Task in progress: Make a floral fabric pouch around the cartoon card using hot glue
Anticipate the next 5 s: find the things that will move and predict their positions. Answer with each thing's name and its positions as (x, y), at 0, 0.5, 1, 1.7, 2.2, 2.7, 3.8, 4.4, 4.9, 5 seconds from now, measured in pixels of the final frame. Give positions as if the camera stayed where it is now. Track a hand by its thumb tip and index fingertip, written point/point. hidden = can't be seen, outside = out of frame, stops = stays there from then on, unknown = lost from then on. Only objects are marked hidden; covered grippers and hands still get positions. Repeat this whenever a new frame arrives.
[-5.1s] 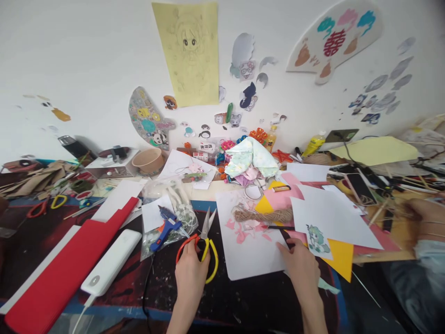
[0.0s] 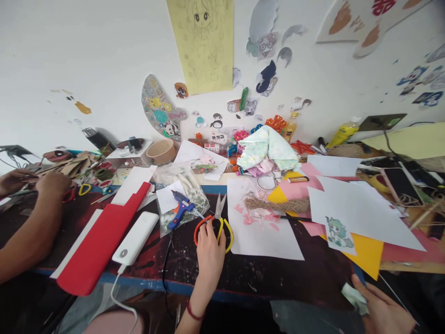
small floral fabric piece: (355, 298) (354, 294) (335, 294) (283, 274) (312, 291) (263, 244) (247, 209) (237, 225) (233, 207) (232, 209)
red and yellow scissors: (216, 222) (217, 220) (217, 221) (212, 222) (213, 222) (213, 234) stops
cartoon card: (339, 234) (339, 234) (339, 234) (339, 234) (339, 234) (339, 234) (336, 240) (304, 227) stops
left hand: (220, 230)/(213, 219) (220, 228)/(213, 218) (218, 229)/(213, 217) (213, 230)/(207, 219) (213, 231)/(208, 218) (250, 239)/(257, 230) (241, 198)/(233, 207) (248, 200)/(231, 210) (235, 194)/(227, 206) (236, 192)/(231, 203)
right hand: (349, 275)/(363, 283) (350, 271)/(364, 278) (336, 271)/(340, 268) (277, 256)/(273, 251) (314, 268)/(316, 264) (271, 241)/(271, 236) (342, 235)/(341, 236) (241, 216)/(250, 191) (245, 201)/(241, 199) (240, 206)/(240, 204)

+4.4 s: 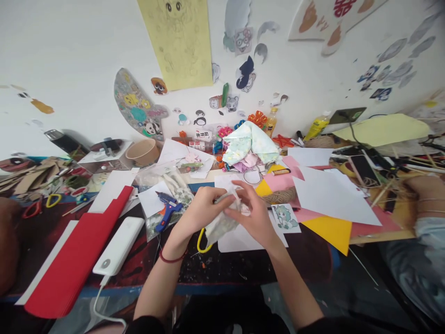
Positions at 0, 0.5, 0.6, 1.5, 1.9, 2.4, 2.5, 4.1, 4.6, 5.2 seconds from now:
small floral fabric piece: (222, 221) (218, 203) (217, 205) (236, 201) (238, 209) (238, 208) (238, 208) (240, 211) (250, 201) (223, 163)
left hand: (232, 195)/(216, 207) (219, 190)/(212, 203) (220, 188)/(216, 200) (225, 198)/(225, 193) (228, 206)/(236, 204) (228, 203)/(230, 202) (228, 205)/(231, 203) (217, 206)/(220, 206) (211, 207)/(212, 215) (208, 161)/(213, 165)
right hand: (225, 211)/(233, 186) (228, 196)/(226, 195) (224, 202)/(225, 200) (240, 191)/(248, 205) (239, 193)/(239, 205) (240, 192)/(239, 203) (240, 192)/(241, 204) (246, 194)/(243, 208) (254, 192)/(245, 186) (235, 153)/(241, 157)

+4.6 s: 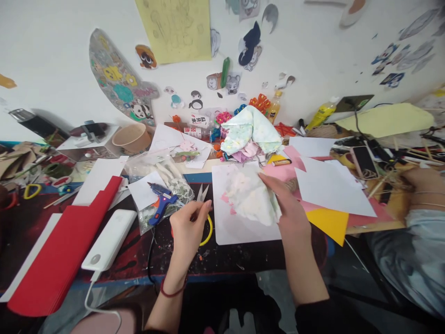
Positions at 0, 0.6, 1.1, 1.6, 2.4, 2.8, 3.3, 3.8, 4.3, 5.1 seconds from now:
small floral fabric piece: (253, 196) (225, 152) (219, 146) (211, 172) (195, 185) (200, 163) (206, 164) (214, 159) (211, 162) (210, 157)
left hand: (209, 202)/(210, 209) (207, 150)/(213, 155) (196, 137)/(195, 152) (213, 153)/(205, 159) (194, 172)/(203, 176) (180, 154)/(190, 155) (203, 146)/(200, 150) (203, 164)/(201, 156) (211, 156)/(205, 158) (201, 145)/(190, 154)
right hand: (259, 186)/(247, 178) (241, 141)/(247, 146) (237, 141)/(235, 136) (208, 155)/(219, 158) unknown

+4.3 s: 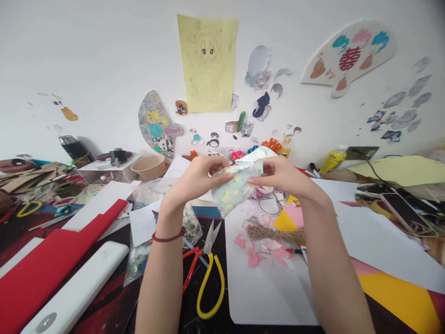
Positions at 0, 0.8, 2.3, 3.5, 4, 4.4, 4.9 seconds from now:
small floral fabric piece: (236, 186) (236, 178) (234, 167) (265, 186) outside (264, 320) (244, 320)
left hand: (237, 177)/(230, 180) (228, 164)/(215, 173) (222, 148)/(216, 158) unknown
right hand: (247, 181)/(250, 178) (252, 168)/(253, 168) (254, 158)/(252, 159) (279, 161)/(278, 160) (389, 282)/(368, 270) (343, 268)/(347, 274) (334, 270)/(338, 266)

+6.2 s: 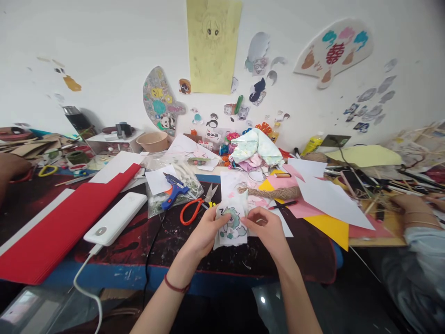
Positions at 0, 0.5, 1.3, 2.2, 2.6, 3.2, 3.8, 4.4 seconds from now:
small floral fabric piece: (233, 215) (232, 214) (232, 223) (221, 213) (221, 213) (222, 213) (224, 213) (204, 204)
cartoon card: (232, 225) (227, 218) (229, 227) (219, 210) (218, 209) (220, 209) (223, 211) (206, 199)
left hand: (239, 215)/(238, 206) (233, 208)/(232, 199) (226, 222)/(225, 214) (218, 228)/(222, 221) (214, 229)/(221, 222) (218, 231)/(224, 224) (206, 230)/(213, 224) (190, 221)/(192, 213)
right hand: (241, 218)/(248, 217) (240, 218)/(242, 221) (239, 229)/(241, 234) (228, 212)/(234, 223) (230, 208)/(238, 224) (228, 212)/(241, 224) (233, 213)/(233, 209) (214, 199)/(211, 199)

